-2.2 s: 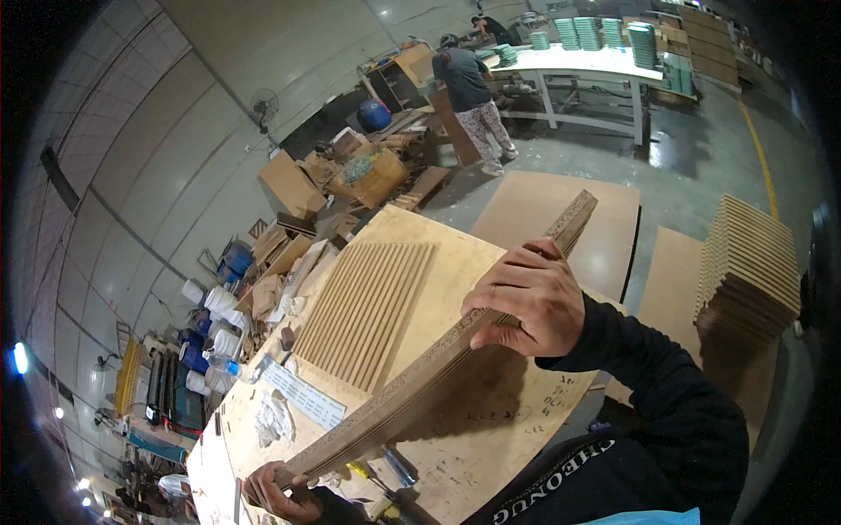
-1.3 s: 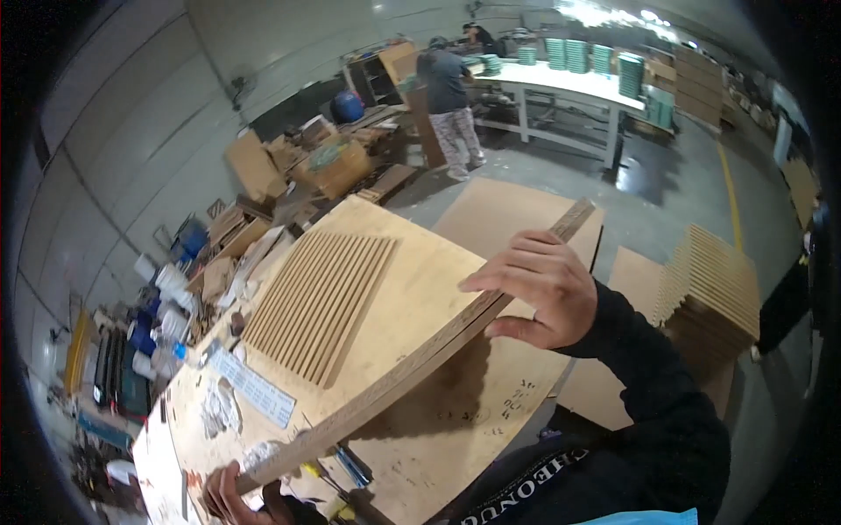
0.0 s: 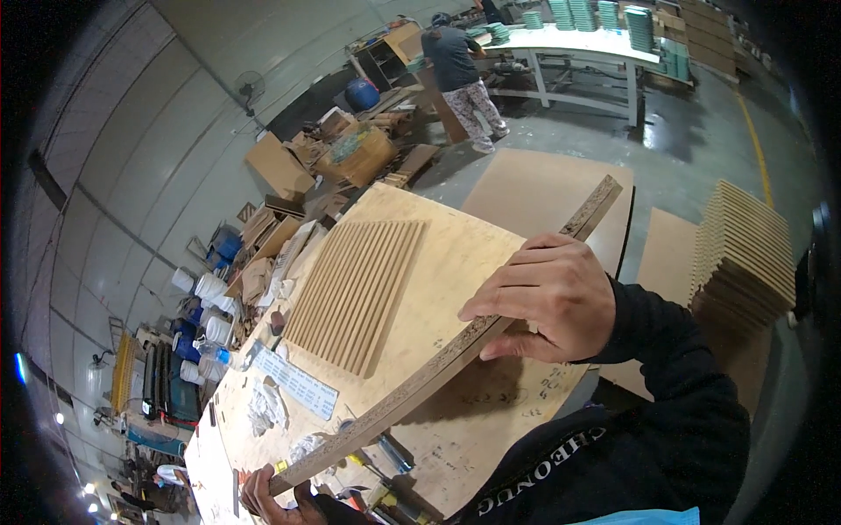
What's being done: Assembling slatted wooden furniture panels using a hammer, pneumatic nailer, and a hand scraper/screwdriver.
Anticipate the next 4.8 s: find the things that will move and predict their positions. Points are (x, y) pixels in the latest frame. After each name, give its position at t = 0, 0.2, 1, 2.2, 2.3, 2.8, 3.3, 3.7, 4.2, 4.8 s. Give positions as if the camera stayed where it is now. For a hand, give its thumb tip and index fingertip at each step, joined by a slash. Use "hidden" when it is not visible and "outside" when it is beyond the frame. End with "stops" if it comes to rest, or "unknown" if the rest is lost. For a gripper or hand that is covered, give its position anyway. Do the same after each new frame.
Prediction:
slatted wooden panel: (434, 374) (435, 369) (457, 330) (508, 281) (509, 278) (499, 277) (462, 281) (446, 287) (363, 316) (338, 338)
left hand: (302, 476)/(268, 472) (301, 473)/(266, 468) (399, 339)/(374, 316) (410, 331)/(377, 323) (409, 331)/(379, 323) (391, 327)/(364, 318) (352, 279)/(341, 280) (350, 277)/(337, 281) (249, 288)/(239, 262) (415, 498)/(397, 507)
right hand: (491, 352)/(480, 311) (494, 349)/(483, 310) (432, 329)/(439, 300) (580, 221)/(585, 188) (579, 223)/(589, 190) (570, 210)/(574, 181) (555, 217)/(555, 188) (535, 219)/(541, 188) (380, 232)/(379, 219) (388, 253)/(402, 224)

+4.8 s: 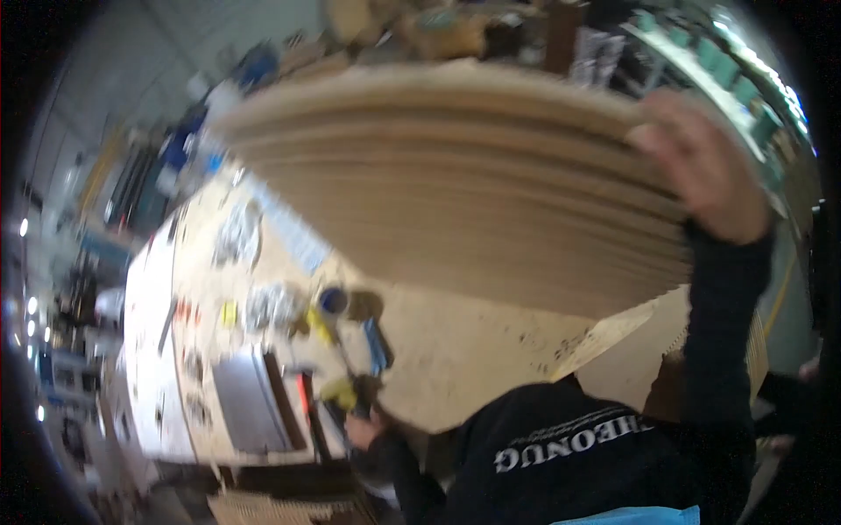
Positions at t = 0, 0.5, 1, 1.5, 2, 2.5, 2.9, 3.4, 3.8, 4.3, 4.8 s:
slatted wooden panel: (467, 190) (618, 226) (555, 196) (604, 233) (635, 221) (587, 193) (602, 191) (600, 191) (619, 197) (623, 196) (630, 207)
red-handled claw hammer: (309, 407) (311, 413) (313, 419) (367, 334) outside (673, 59) (684, 89) (658, 54) (669, 90) (669, 81) (682, 117)
yellow pneumatic nailer: (347, 396) (335, 369) (449, 378) stops
left hand: (373, 408)/(349, 411) (359, 389)/(337, 377) (364, 397)/(357, 386) (278, 286)/(270, 269) unknown
right hand: (641, 137)/(647, 120) (617, 149)/(620, 150) (611, 119)/(617, 126) (593, 134)/(617, 150) (561, 107)/(571, 104) (502, 104)/(503, 106) (533, 99)/(528, 93) (532, 124)/(531, 116) (540, 95)/(547, 71) (562, 123)/(554, 124) (563, 141)/(556, 138)

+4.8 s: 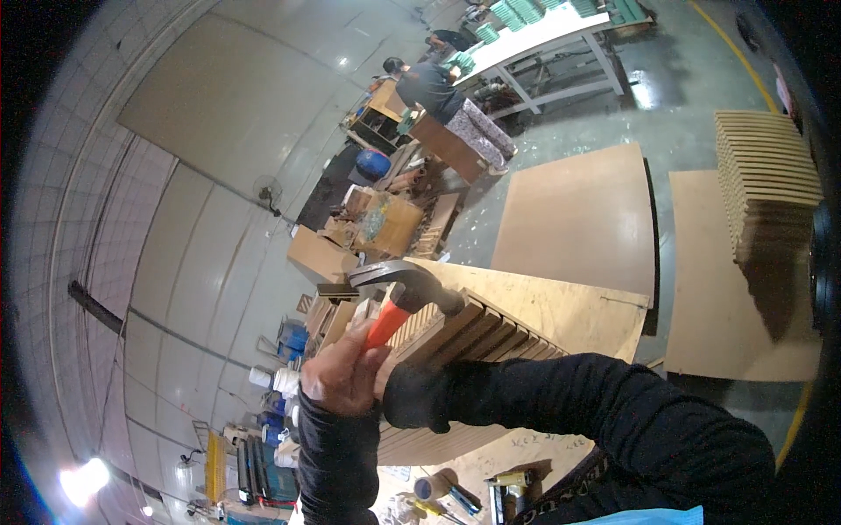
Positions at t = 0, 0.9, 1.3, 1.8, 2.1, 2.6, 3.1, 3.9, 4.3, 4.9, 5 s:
slatted wooden panel: (460, 354) (382, 446) (382, 451) (420, 428) (401, 431) (392, 432) (398, 432) stops
red-handled claw hammer: (386, 322) outside outside hidden hidden hidden hidden hidden hidden hidden hidden
yellow pneumatic nailer: (510, 492) (510, 492) (510, 492) (509, 491) outside (394, 507) (390, 480) (402, 475) (398, 482) stops
left hand: (372, 349)/(369, 324) outside outside (497, 494)/(482, 488) outside/(394, 524) (404, 509)/(383, 499) (411, 474)/(383, 464) (420, 472)/(393, 463) (412, 479)/(388, 471) stops
right hand: (364, 398)/(368, 392) (370, 401)/(381, 386) (357, 396)/(371, 377) (366, 389)/(375, 372) (370, 386)/(382, 366) (385, 387)/(389, 370) (378, 401)/(381, 382) (389, 398)/(377, 380) (388, 395)/(390, 388) stops

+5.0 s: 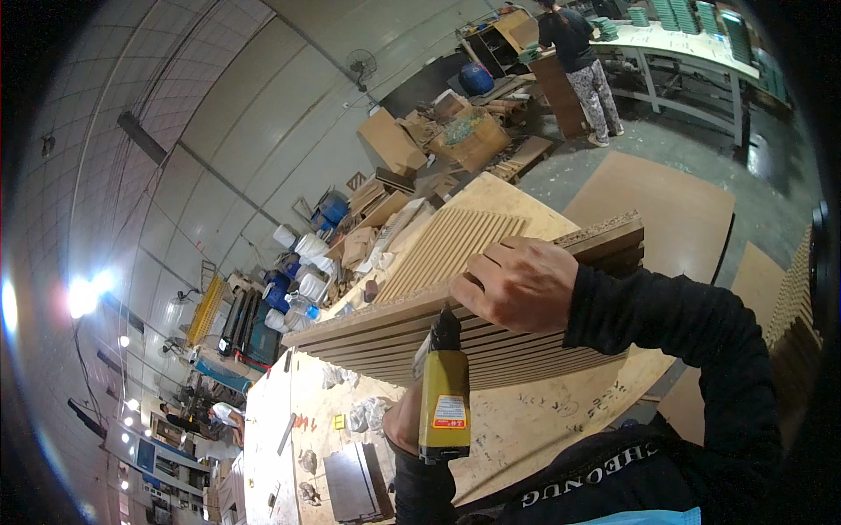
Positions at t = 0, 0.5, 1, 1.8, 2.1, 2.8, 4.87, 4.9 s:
slatted wooden panel: (476, 336) (476, 337) (463, 332) (492, 335) (492, 344) (494, 318) (554, 266) (551, 270)
yellow pneumatic nailer: (444, 394) (441, 393) (475, 429) (458, 456) stops
left hand: (449, 393)/(428, 375) (450, 394)/(426, 377) (486, 441)/(467, 424) (355, 400)/(332, 401) (327, 383)/(277, 365) (323, 396)/(309, 390) (386, 352)/(392, 325) (391, 343)/(397, 316)
right hand: (481, 289)/(484, 281) (479, 287)/(481, 279) (490, 283)/(470, 272) (608, 294)/(627, 255) (611, 320)/(620, 263) (630, 312)/(627, 288) (466, 311)/(441, 273) (439, 323)/(413, 289)

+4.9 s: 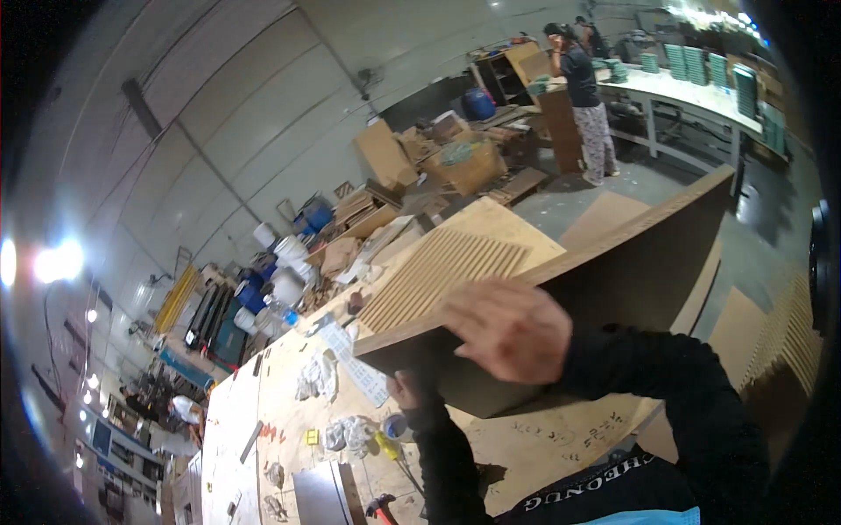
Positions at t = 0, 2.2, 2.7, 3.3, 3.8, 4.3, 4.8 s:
slatted wooden panel: (578, 302) hidden (565, 346) (691, 481) (657, 514) (637, 518) (611, 517)
blue-handled scraper blade: hidden (409, 449) (420, 498) hidden hidden outside outside
left hand: (398, 370)/(401, 342) (427, 464)/(417, 461) (433, 498)/(418, 494) outside/(688, 523) outside outside outside

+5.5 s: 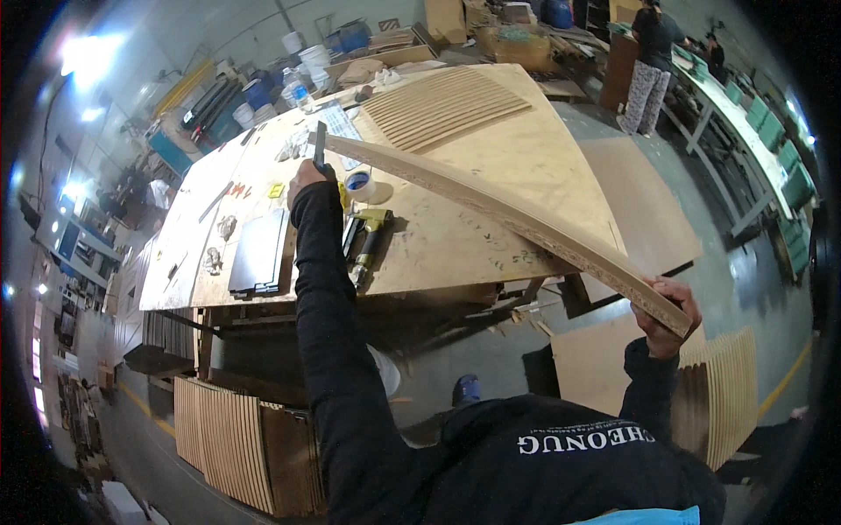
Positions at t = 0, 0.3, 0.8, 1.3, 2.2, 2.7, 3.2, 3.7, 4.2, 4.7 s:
slatted wooden panel: (506, 213) (511, 211) (523, 219) (528, 216) (579, 224) (601, 232) (598, 233) (611, 237) (611, 250) (597, 259)
blue-handled scraper blade: (319, 151) (320, 153) (385, 171) (370, 165) (558, 271) (508, 232) (580, 312) (618, 331) (614, 321) (605, 329)
left hand: (327, 165)/(316, 172) (330, 172)/(324, 175) (372, 184)/(362, 190) (381, 184)/(375, 188) (522, 271)/(521, 266) (521, 259)/(514, 255) (591, 332)/(576, 323) (617, 345)/(611, 325) (597, 341)/(601, 320) (580, 340)/(574, 340)
right hand: (633, 300)/(657, 287) (631, 299)/(653, 286) (622, 298)/(646, 281) (617, 297)/(639, 277) (615, 297)/(634, 277) (617, 291)/(633, 269) (616, 295)/(630, 274) (626, 295)/(640, 277) (627, 303)/(638, 284) (618, 313)/(628, 295)

